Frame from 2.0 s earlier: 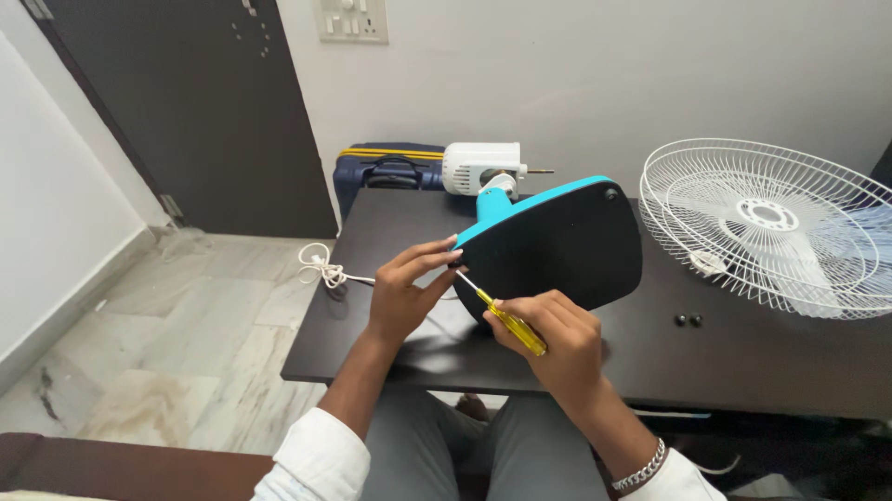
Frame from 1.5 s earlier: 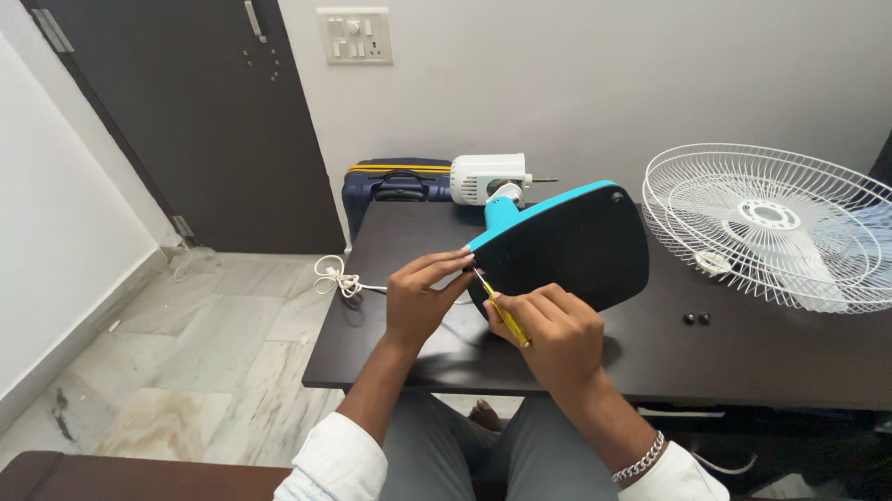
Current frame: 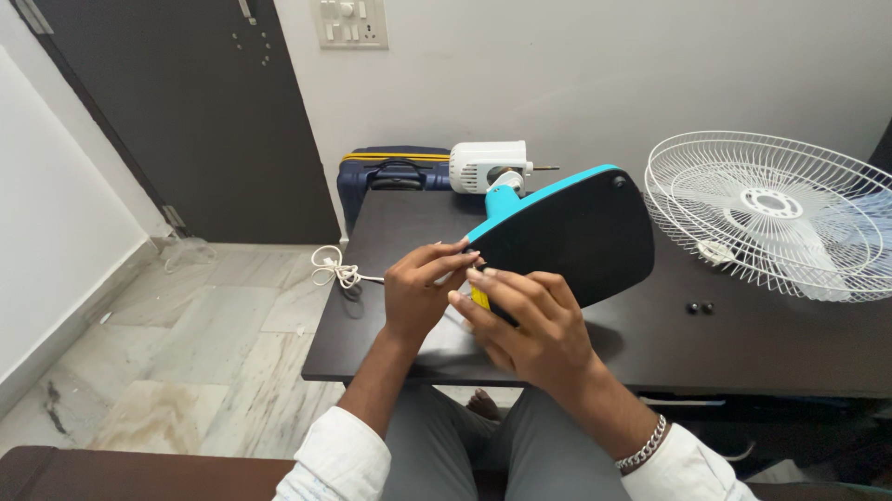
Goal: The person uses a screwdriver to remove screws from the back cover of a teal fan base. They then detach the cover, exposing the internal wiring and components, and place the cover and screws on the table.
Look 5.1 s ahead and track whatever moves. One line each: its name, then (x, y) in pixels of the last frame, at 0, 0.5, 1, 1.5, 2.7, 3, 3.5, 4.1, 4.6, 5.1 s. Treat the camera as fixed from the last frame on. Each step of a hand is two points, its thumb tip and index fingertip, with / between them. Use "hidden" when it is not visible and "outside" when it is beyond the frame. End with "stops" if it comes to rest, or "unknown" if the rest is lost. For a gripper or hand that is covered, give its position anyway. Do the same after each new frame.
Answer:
yellow-handled screwdriver: (478, 295) (474, 283) (477, 286) (476, 280) (479, 279) (497, 275) (527, 270) (554, 291) (686, 325) (732, 320)
screw with black rubber foot: hidden hidden hidden hidden (478, 259) (478, 259) (479, 260) (517, 265) (653, 296) (713, 308)
left hand: (476, 265)/(473, 251) (478, 266)/(472, 252) (480, 266)/(471, 250) (477, 264)/(471, 248) (476, 265)/(471, 253) (479, 266)/(472, 256) (476, 267)/(470, 259) (519, 278)/(513, 250) (633, 319)/(640, 284) (628, 248)/(626, 225)
right hand: (477, 317)/(458, 300) (470, 322)/(459, 316) (455, 331)/(456, 328) (463, 326)/(451, 319) (481, 323)/(476, 328) (511, 339)/(525, 337) (492, 286)/(499, 250) (522, 290)/(525, 253) (649, 312)/(656, 279) (714, 314)/(714, 304)

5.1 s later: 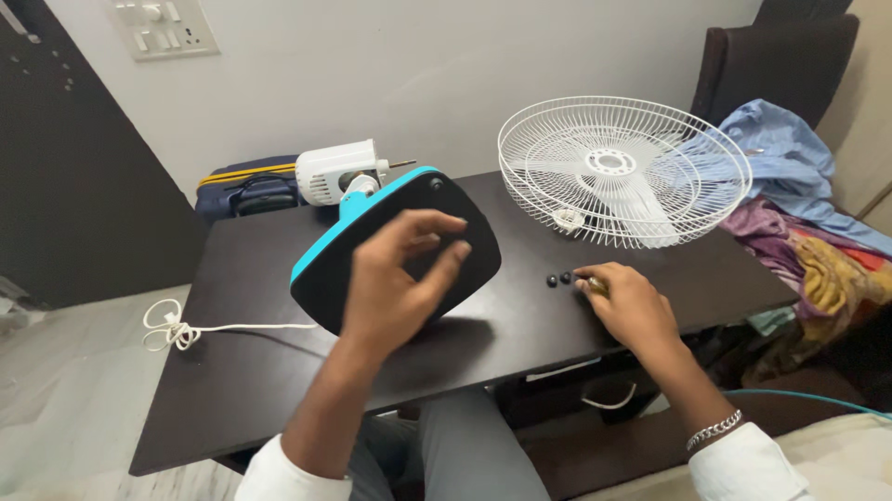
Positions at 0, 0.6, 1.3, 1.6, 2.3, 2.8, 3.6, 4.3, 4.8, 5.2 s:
yellow-handled screwdriver: (596, 285) (597, 264) (476, 266) (445, 286) (448, 289) (444, 289) (431, 282) (420, 282) (439, 291) (442, 298)
teal fan base with white motor: (357, 207) (345, 192) (348, 196) (330, 217) (327, 220) (329, 220) (328, 224) (322, 223) (322, 227) (318, 230)
black base cover: (397, 255) (402, 254) (372, 287) (363, 321) (366, 327) (365, 324) (363, 327) (364, 332) (362, 340) (358, 347)
left hand: (462, 250)/(455, 227) (438, 209)/(428, 149) (410, 228)/(411, 180) (410, 241)/(416, 196) (419, 250)/(425, 210) (422, 247)/(425, 218) (422, 242)/(430, 233) (414, 245)/(424, 240) (420, 250)/(424, 243) (428, 260)/(424, 208)
right hand: (580, 284)/(580, 273) (571, 257)/(571, 237) (453, 261)/(470, 245) (421, 282)/(434, 266) (423, 279)/(441, 269) (430, 290)/(427, 267) (414, 324)/(429, 297) (407, 313)/(403, 280) (462, 318)/(435, 308) (453, 321)/(435, 316)

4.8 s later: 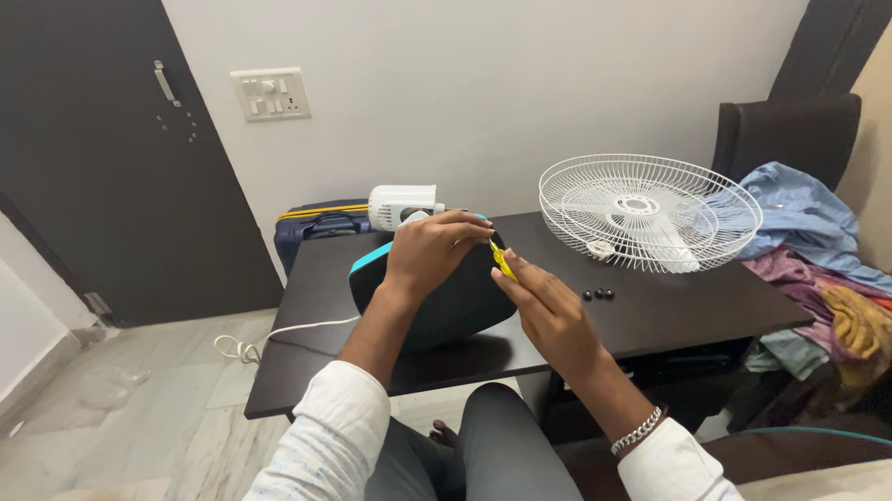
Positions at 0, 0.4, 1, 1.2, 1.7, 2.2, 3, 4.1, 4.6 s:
left hand: (486, 237)/(489, 233) (491, 246)/(493, 205) (486, 250)/(489, 215) (486, 249)/(487, 212) (489, 251)/(492, 233) (495, 249)/(494, 248) stops
right hand: (517, 286)/(500, 271) (511, 283)/(502, 271) (498, 299)/(496, 280) (495, 301)/(492, 288) (493, 301)/(486, 280) (503, 297)/(484, 282) (490, 306)/(492, 283) (482, 294)/(485, 279) (482, 298)/(487, 283)

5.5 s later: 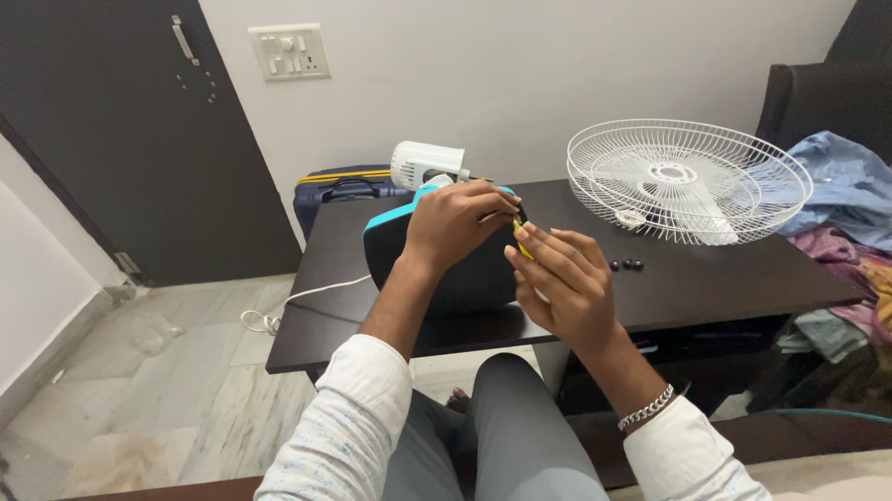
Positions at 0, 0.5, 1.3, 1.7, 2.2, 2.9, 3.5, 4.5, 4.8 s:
right hand: (519, 266)/(509, 251) (537, 257)/(535, 246) (506, 269)/(509, 254) (503, 279)/(506, 268) (502, 280)/(505, 269) (507, 279)/(516, 262) (513, 260)/(510, 251) (505, 279)/(503, 274) (500, 282)/(502, 273)

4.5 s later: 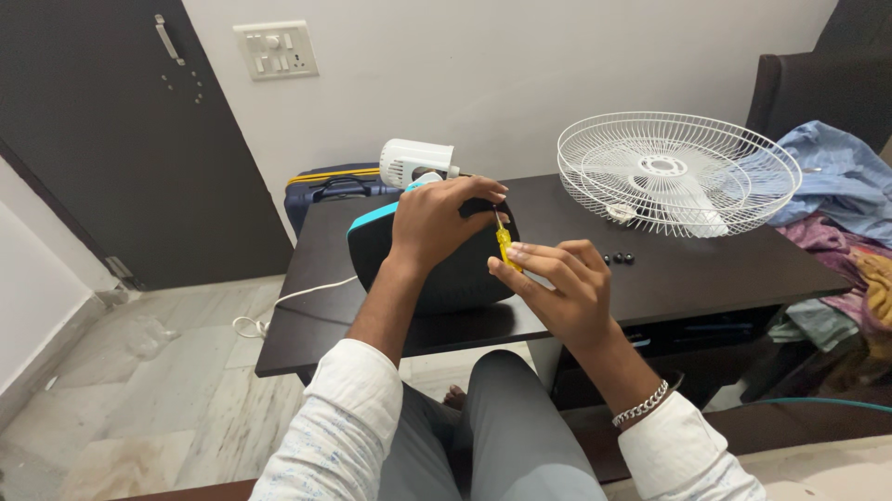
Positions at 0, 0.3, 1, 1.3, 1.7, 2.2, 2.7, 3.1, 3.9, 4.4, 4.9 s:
left hand: (497, 214)/(499, 190) (500, 213)/(498, 193) (498, 213)/(502, 208) (500, 212)/(500, 208) (500, 213)/(500, 209) (499, 211)/(499, 197) (496, 217)/(502, 179) (495, 213)/(499, 180) (499, 213)/(499, 192) stops
right hand: (492, 275)/(489, 270) (487, 278)/(488, 269) (511, 260)/(508, 246) (502, 266)/(508, 247) (512, 259)/(497, 246) (513, 269)/(500, 256) (505, 260)/(499, 250) (481, 275)/(476, 263) (489, 279)/(479, 275) (505, 264)/(497, 253) (498, 266)/(499, 256)

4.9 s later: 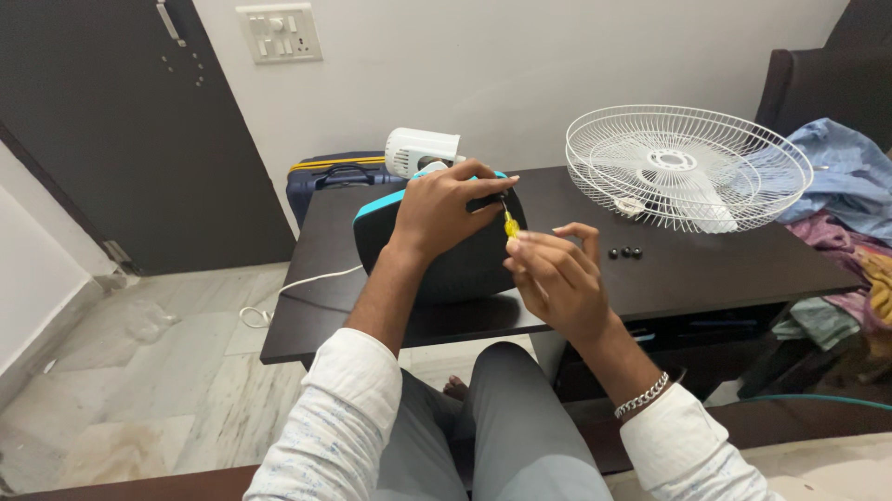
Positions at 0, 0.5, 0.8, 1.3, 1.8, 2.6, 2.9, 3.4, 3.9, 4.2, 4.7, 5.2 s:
yellow-handled screwdriver: (511, 227) (511, 235) (513, 228) (515, 226) (537, 240) (536, 232) (545, 234) (537, 234) (650, 235) (678, 257) (680, 254) (550, 304)
black base cover: (446, 250) (446, 250) (445, 251) (445, 250) (444, 255) (443, 259) (443, 272) (451, 278) (456, 278) (464, 285) (470, 293) (520, 372)
screw with black rubber foot: (502, 196) (502, 196) (502, 196) (503, 199) (503, 202) (506, 206) (516, 212) (515, 216) (622, 229) (656, 250) stops
left hand: (501, 207)/(514, 181) (505, 209)/(505, 194) (500, 208)/(510, 188) (503, 208)/(498, 189) (511, 212)/(493, 194) (509, 219)/(494, 199) (505, 224)/(507, 202) (508, 227)/(502, 211) (508, 236)/(512, 208) (511, 238)/(511, 214) (508, 222)/(487, 208) (506, 220)/(489, 203)
right hand: (506, 258)/(508, 247) (493, 266)/(489, 263) (498, 266)/(498, 255) (528, 260)/(512, 250) (549, 253)/(552, 240) (497, 249)/(526, 226) (512, 225)/(521, 211) (510, 227)/(514, 208) (621, 235)/(630, 223) (655, 260)/(663, 246) (647, 246)/(662, 238) (522, 328)/(536, 303)

